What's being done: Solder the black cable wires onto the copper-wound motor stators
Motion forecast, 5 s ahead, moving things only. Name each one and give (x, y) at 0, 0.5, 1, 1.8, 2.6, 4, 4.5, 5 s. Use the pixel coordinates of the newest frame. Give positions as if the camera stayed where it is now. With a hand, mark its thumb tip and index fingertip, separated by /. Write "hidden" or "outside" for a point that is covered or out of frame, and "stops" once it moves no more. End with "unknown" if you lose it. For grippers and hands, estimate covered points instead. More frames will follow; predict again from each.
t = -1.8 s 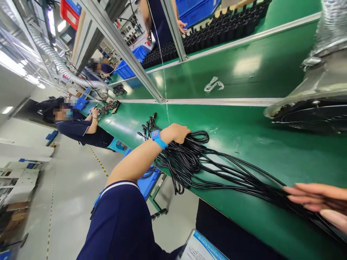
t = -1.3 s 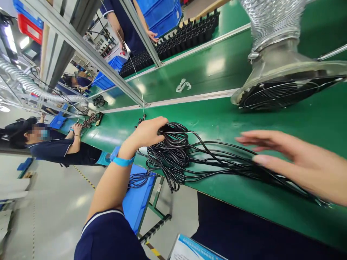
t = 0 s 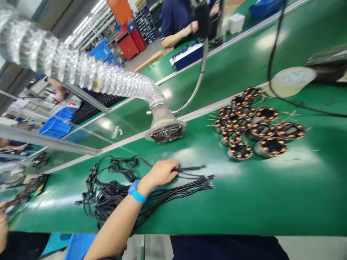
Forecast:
copper-wound motor stator: (240, 151) (240, 151) (220, 158) (186, 171) (188, 165) stops
black power cable: (182, 169) (184, 174) (188, 169) (181, 172) hidden (189, 175) (176, 177) (174, 176)
left hand: (174, 173)/(177, 173) (179, 176)/(179, 174) (186, 165)/(186, 163) (184, 165)/(184, 166) (189, 162)/(188, 173) (180, 182)/(185, 181) (176, 180)/(174, 181) (172, 178)/(176, 182)

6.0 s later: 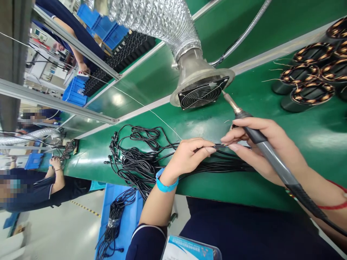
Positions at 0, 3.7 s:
black power cable: (217, 147) (189, 143)
left hand: (219, 147)/(217, 153) (224, 122)/(224, 129)

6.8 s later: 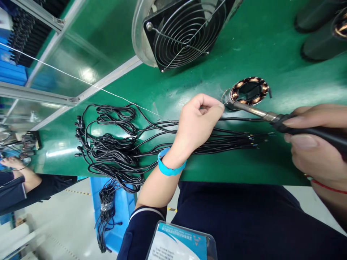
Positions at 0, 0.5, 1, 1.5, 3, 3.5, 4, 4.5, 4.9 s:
soldering iron: hidden (312, 94) (266, 115) (280, 111) (295, 148) (306, 133) (326, 107) (280, 107) (283, 97)
copper-wound motor stator: (248, 92) (243, 95) (238, 94) (240, 93) (248, 93) (248, 93) (248, 93) (239, 95) (245, 93)
black power cable: (173, 122) (173, 122) (172, 122) (173, 122) (208, 115) stops
thin silver solder wire: (133, 103) (133, 103) (133, 103) (145, 86) (148, 100) (151, 103) (150, 102) (153, 100) (132, 92)
left hand: (219, 106)/(218, 109) (220, 106)/(218, 108) (223, 105)/(222, 109) (229, 107)/(233, 106) (217, 107)/(222, 112) (218, 108)/(224, 112) (216, 109)/(224, 111) (217, 109)/(225, 111) (222, 114)/(222, 100)

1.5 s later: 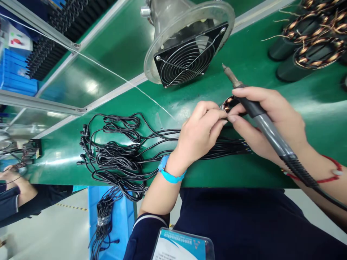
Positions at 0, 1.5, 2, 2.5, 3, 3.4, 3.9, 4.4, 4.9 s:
soldering iron: (263, 121) (283, 153) (287, 139) (294, 119) (263, 118) (264, 110) (254, 119) (252, 115) (267, 111)
copper-wound motor stator: (232, 106) (238, 106) (238, 106) (238, 106) (231, 108) (235, 107) (233, 117) (229, 116) (198, 96)
black power cable: (175, 131) (206, 124) (207, 124) (207, 124) (206, 123) (207, 125) (170, 131) (175, 130) (182, 90)
thin silver solder wire: (152, 100) (154, 112) (157, 114) (156, 113) (159, 112) (142, 105) stops
left hand: (223, 118)/(227, 117) (213, 117)/(218, 122) (215, 118)/(220, 122) (213, 119)/(220, 121) (213, 119)/(220, 120) (218, 123)/(217, 111) (219, 114)/(216, 116) (228, 115)/(224, 126) (188, 93)/(193, 92)
right hand: (229, 116)/(231, 91) (249, 154)/(254, 141) unknown

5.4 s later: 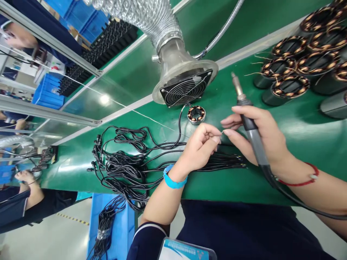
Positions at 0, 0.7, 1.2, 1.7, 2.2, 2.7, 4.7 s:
soldering iron: (252, 132) (282, 115) (250, 137) (250, 137) (250, 138) (251, 137) hidden
copper-wound motor stator: (286, 90) (261, 103) (228, 129) (228, 130) (230, 132) (231, 131) (231, 125)
black power cable: (223, 144) (223, 144) (223, 144) (223, 144) (223, 144) (223, 144) (211, 139)
thin silver solder wire: (157, 122) (146, 123) (150, 126) stops
left hand: (221, 135)/(216, 135) (209, 135)/(209, 136) (220, 139)/(212, 129) (205, 138)/(208, 142) (221, 136)/(213, 140) (204, 132)/(204, 136) (218, 141)/(217, 144)
right hand: (222, 132)/(228, 109) (255, 108)/(259, 89) (230, 137)/(224, 119) (229, 136)/(223, 119) (230, 139)/(223, 120) (228, 139)/(224, 119) unknown

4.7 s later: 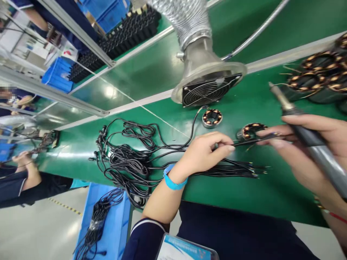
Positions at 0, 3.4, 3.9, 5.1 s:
soldering iron: hidden hidden (280, 144) (269, 147)
black power cable: (234, 144) (198, 145) (196, 145) (224, 145)
thin silver solder wire: (163, 121) (163, 121) (163, 121) (177, 118)
left hand: (236, 147)/(233, 150) (233, 135)/(230, 140) (230, 137)/(229, 139) (233, 143)/(231, 145)

